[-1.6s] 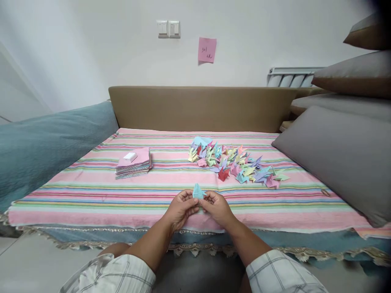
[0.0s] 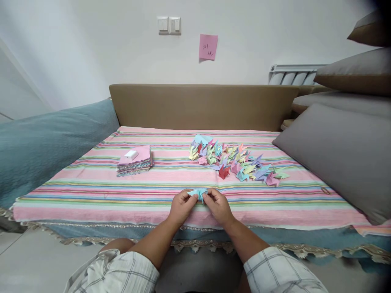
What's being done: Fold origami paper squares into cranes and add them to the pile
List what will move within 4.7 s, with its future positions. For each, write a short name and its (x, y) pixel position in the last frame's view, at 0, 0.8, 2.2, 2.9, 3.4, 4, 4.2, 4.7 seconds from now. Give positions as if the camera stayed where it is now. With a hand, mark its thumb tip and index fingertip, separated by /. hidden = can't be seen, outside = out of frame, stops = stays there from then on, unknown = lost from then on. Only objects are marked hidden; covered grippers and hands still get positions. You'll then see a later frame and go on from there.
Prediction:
right hand: (204, 195)/(204, 199) (206, 192)/(207, 201) (205, 192)/(202, 191) (203, 193)/(201, 196) (203, 192)/(202, 198) (203, 191)/(202, 196) (204, 191)/(203, 195) (206, 188)/(204, 194)

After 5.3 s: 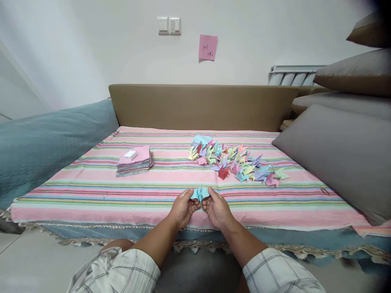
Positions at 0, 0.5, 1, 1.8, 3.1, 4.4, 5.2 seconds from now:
light blue paper crane: (200, 194) (199, 190) (199, 189) (196, 199) (196, 201) (206, 187) (230, 179)
left hand: (195, 187)/(196, 193) (192, 187)/(191, 192) (193, 188)/(194, 194) (194, 189)/(194, 192) (199, 207)/(199, 191) (197, 197)/(195, 185) (198, 197)/(197, 193)
right hand: (208, 186)/(205, 193) (212, 184)/(210, 187) (201, 194)/(202, 191) (202, 197)/(199, 196) (203, 200)/(198, 197) (213, 187)/(212, 186) (236, 182)/(236, 187)

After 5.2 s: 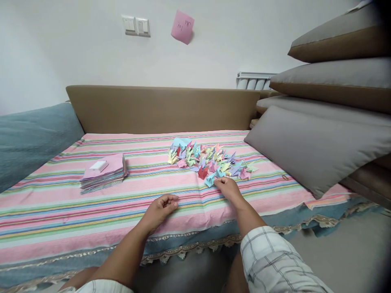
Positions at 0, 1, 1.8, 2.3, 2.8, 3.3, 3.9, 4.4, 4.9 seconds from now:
pink origami paper square: (108, 164) (108, 164) (108, 164) (108, 164) (108, 164) (110, 167) (111, 166) (111, 164) (101, 155)
left hand: (179, 203)/(179, 199) (179, 203)/(179, 201) (178, 204)/(179, 201) (161, 199)/(162, 196) (100, 175)/(103, 172) (109, 177)/(108, 172) (109, 175)/(108, 173) (108, 177)/(111, 174) (100, 160)/(102, 158)
right hand: (215, 181)/(216, 187) (214, 177)/(214, 183) (215, 175)/(213, 181) (190, 202)/(189, 205) stops

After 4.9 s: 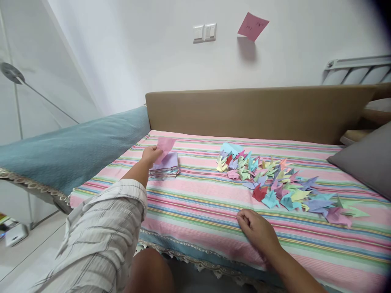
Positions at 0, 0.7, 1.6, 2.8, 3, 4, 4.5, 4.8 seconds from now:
pink origami paper square: (164, 148) (174, 160) (224, 199) (223, 209) (223, 209) (221, 206) stops
left hand: (163, 152)/(164, 151) (164, 162)/(165, 162) (211, 209)/(214, 207) (200, 210)/(203, 209) (198, 209)/(202, 207) (199, 210)/(196, 212) (199, 205)/(195, 210) (199, 205)/(194, 211)
right hand: (239, 216)/(240, 222) (239, 216)/(240, 222) (241, 217)/(240, 209) (247, 218)/(241, 216) (245, 220)/(240, 215) (244, 217)/(240, 217) (244, 213)/(247, 219) (244, 212)/(249, 220)

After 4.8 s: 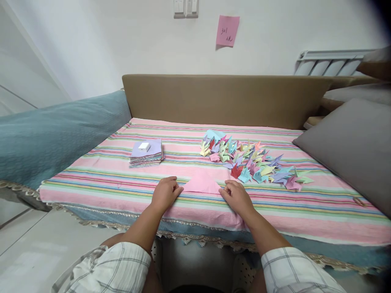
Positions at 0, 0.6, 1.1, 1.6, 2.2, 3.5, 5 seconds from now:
left hand: (182, 188)/(178, 193) (208, 217)/(207, 191) (207, 216)/(206, 191) (207, 216)/(206, 192) (205, 215)/(204, 190) (179, 189)/(185, 189) (191, 195)/(195, 194)
right hand: (222, 190)/(226, 195) (221, 190)/(225, 192) (212, 203)/(202, 193) (228, 195)/(222, 190) (218, 200)/(211, 194) (225, 195)/(219, 196) (219, 200)/(215, 194)

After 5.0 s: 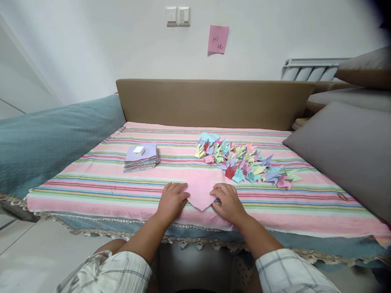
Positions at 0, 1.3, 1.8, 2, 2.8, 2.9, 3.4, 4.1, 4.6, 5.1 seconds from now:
pink origami paper square: (201, 191) (199, 185) (198, 182) (198, 181) (200, 184) (199, 184) (198, 184) (199, 184) (200, 184) (199, 194)
left hand: (187, 198)/(191, 197) (179, 188)/(176, 191) (205, 217)/(204, 192) (204, 216)/(203, 192) (191, 213)/(188, 191) (186, 209)/(183, 190) (180, 191)/(178, 183) (180, 191)/(181, 185) (180, 191)/(181, 190) (180, 199)/(182, 193)
right hand: (214, 201)/(210, 196) (218, 190)/(219, 194) (216, 190)/(216, 182) (205, 201)/(203, 192) (222, 197)/(220, 196) (223, 197)/(221, 196) (221, 194)/(219, 186) (219, 194)/(216, 188) (218, 195)/(216, 185) (222, 199)/(212, 194)

